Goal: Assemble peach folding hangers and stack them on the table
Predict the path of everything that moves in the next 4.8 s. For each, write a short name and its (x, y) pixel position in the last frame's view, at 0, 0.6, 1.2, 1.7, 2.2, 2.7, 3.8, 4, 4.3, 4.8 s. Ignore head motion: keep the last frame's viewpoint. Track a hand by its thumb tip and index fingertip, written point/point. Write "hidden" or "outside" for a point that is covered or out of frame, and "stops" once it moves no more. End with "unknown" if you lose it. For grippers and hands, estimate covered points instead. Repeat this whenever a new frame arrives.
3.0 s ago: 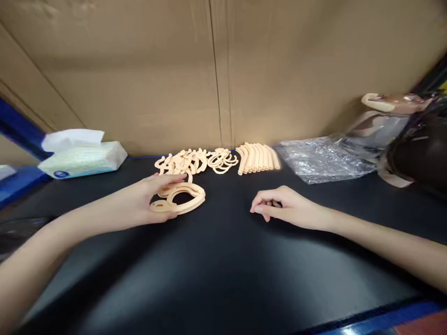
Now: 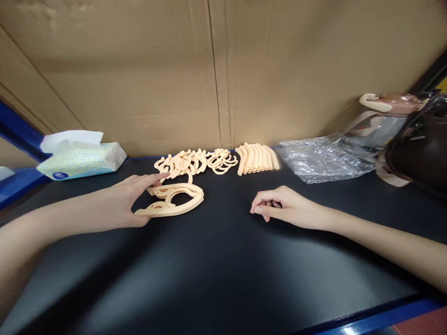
pair of short wavy peach hanger pieces: (164, 165) (164, 165) (164, 165) (164, 165) (160, 167) (155, 168) (187, 157) (254, 203) (253, 207) (251, 203)
left hand: (148, 210)/(165, 174) (145, 210)/(165, 173) (158, 170)/(158, 159) (157, 174)/(158, 175) (160, 177)/(159, 175) (157, 180)/(152, 180) (179, 174)/(175, 180) (235, 219)/(234, 223) (237, 222)/(239, 226) (235, 217)/(240, 215)
right hand: (255, 211)/(255, 217) (255, 211)/(255, 217) (255, 212)/(256, 217) (254, 212)/(255, 217) (254, 211)/(255, 217) (254, 211)/(254, 218) (257, 198)/(248, 193) (270, 181)/(256, 171) (259, 200)/(257, 201) (255, 194)/(255, 197)

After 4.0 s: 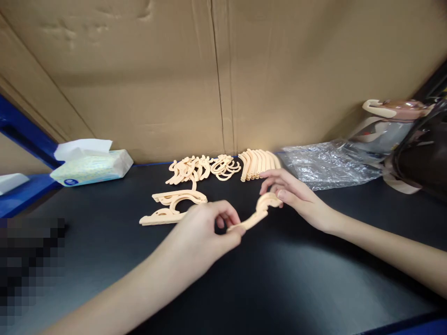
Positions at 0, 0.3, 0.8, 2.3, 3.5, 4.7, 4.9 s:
pair of short wavy peach hanger pieces: (259, 213) (259, 216) (256, 212) (250, 206) stops
long curved peach hanger arm: (277, 162) (277, 162) (277, 162) (277, 162) (277, 162) (284, 165) (285, 165)
long curved peach hanger arm: (272, 162) (272, 162) (272, 162) (272, 162) (272, 162) (280, 165) (280, 165)
left hand: (241, 229)/(240, 233) (243, 232)/(244, 235) (240, 226)/(245, 224) (243, 230)/(247, 211) (258, 259)/(272, 246) (254, 257)/(272, 246) (255, 258)/(270, 246)
right hand: (275, 191)/(261, 180) (264, 210)/(262, 210) (260, 202)/(259, 205) (261, 200)/(256, 199) (265, 194)/(260, 192) unknown

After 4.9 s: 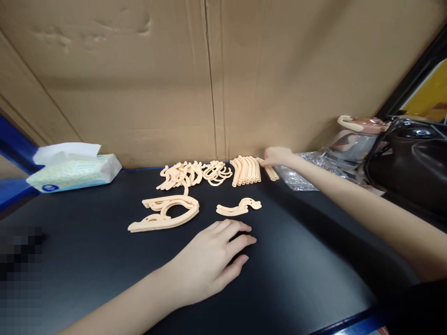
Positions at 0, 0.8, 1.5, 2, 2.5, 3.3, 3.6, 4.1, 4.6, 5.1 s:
long curved peach hanger arm: (272, 171) (253, 189) (251, 225) (252, 224) (249, 226) (247, 230) stops
long curved peach hanger arm: (268, 171) (250, 191) (251, 231) (251, 229) (248, 231) (247, 235) stops
left hand: (244, 257)/(258, 246) (232, 230)/(238, 222) (237, 237)/(234, 235) (239, 237)/(234, 233) (234, 235)/(233, 235) (228, 237)/(228, 237) (236, 237)/(231, 229) (209, 180)/(208, 184) (208, 168)/(203, 169) (209, 168)/(203, 170)
right hand: (262, 165)/(267, 164) (254, 192)/(247, 183) (256, 232)/(244, 229) (256, 230)/(246, 229) (249, 234)/(243, 232) (246, 229)/(243, 227) (249, 224)/(246, 226) (251, 225)/(248, 227) stops

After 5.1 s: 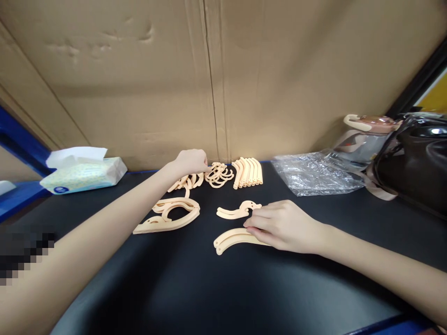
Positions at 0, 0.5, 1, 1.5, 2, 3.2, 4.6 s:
peach hanger hook: (209, 172) (220, 198) (230, 226) (225, 236) (224, 219) (232, 213) (254, 200)
left hand: (210, 171)/(204, 172) (219, 191)/(214, 196) (224, 226)/(214, 232) (224, 232)/(219, 237) (230, 238)/(226, 220) (222, 230)/(231, 205) (227, 245)/(218, 245)
right hand: (252, 230)/(249, 230) (251, 231)/(250, 232) (249, 226)/(249, 218) (248, 240)/(241, 236) (248, 234)/(247, 226) (245, 256)/(235, 227) (246, 229)/(242, 220)

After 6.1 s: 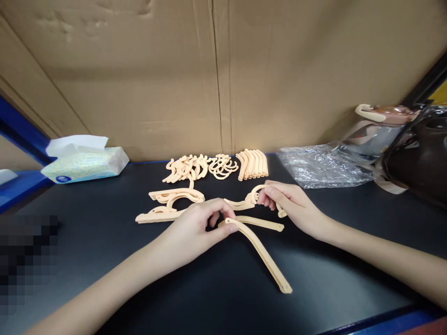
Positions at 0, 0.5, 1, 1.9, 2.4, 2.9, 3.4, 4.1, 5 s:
long curved peach hanger arm: (261, 249) (242, 246) (228, 225) (235, 218) (237, 220) (241, 225) (243, 226) stops
peach hanger hook: (267, 190) (262, 193) (262, 195) (263, 193) (266, 193) (263, 196) (259, 195) stops
left hand: (239, 223)/(232, 225) (235, 209)/(239, 210) (233, 214)/(226, 229) (232, 224)/(227, 225) (237, 225)/(233, 223) (240, 231)/(239, 226) (240, 231)/(241, 227) (244, 238)/(242, 234) (243, 237)/(240, 233)
right hand: (266, 189)/(262, 206) (258, 194)/(257, 208) (256, 199)/(255, 209) (256, 207)/(256, 204) (261, 204)/(257, 203) (259, 208)/(254, 206) (259, 205)/(249, 196) (257, 206)/(248, 199) (255, 205)/(250, 200)

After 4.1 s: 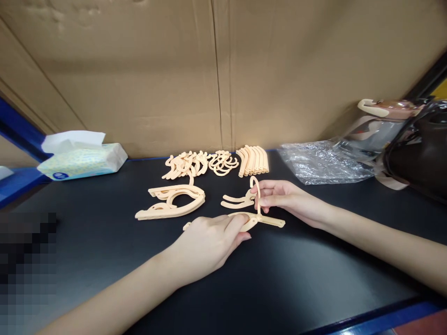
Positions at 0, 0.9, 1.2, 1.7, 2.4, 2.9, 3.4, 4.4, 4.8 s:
right hand: (259, 201)/(250, 195) (257, 201)/(252, 196) (255, 203)/(251, 199) (256, 199)/(253, 183) (260, 195)/(255, 174) (258, 198)/(249, 178) (255, 203)/(245, 180) (257, 204)/(251, 204) (255, 205)/(251, 207)

